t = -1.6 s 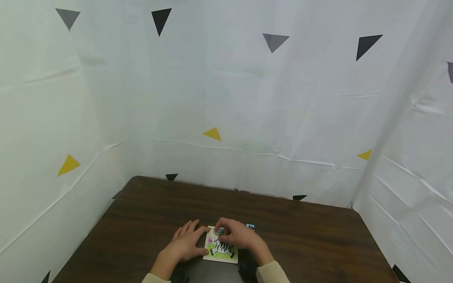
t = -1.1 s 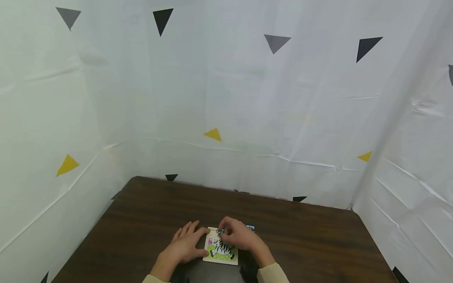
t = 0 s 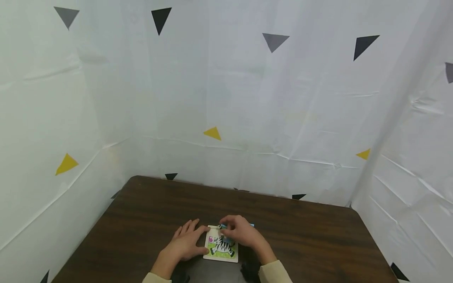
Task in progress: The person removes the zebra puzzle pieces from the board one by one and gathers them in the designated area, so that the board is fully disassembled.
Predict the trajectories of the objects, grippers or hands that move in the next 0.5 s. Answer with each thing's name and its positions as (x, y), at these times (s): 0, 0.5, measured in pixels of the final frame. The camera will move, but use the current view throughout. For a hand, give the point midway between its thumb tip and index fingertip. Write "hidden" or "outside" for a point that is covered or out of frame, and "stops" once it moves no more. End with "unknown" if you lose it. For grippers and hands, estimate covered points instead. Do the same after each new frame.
blue edge puzzle piece with green tree: (224, 226) (234, 217)
right hand: (222, 223) (233, 213)

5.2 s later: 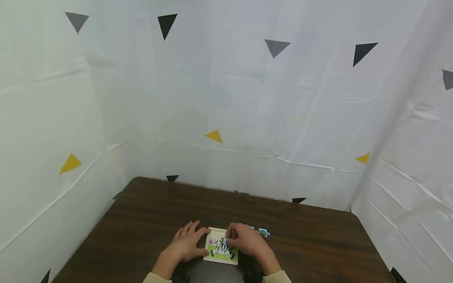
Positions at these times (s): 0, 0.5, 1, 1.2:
blue and green corner puzzle piece: (232, 234) (232, 231) (234, 225) (239, 224)
right hand: (229, 236) (229, 231) (235, 222) (239, 221)

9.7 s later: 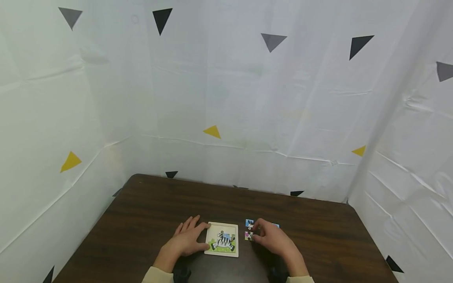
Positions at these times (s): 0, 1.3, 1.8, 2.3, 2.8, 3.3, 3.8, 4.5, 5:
puzzle piece with black and white stripes: (223, 239) (223, 239) (222, 239) (223, 238) (223, 238) (223, 239) (226, 237) (247, 236) (264, 237)
right hand: (252, 230) (226, 233) (226, 233) (227, 233) (225, 231) (225, 230) (229, 229) (248, 227) (265, 229)

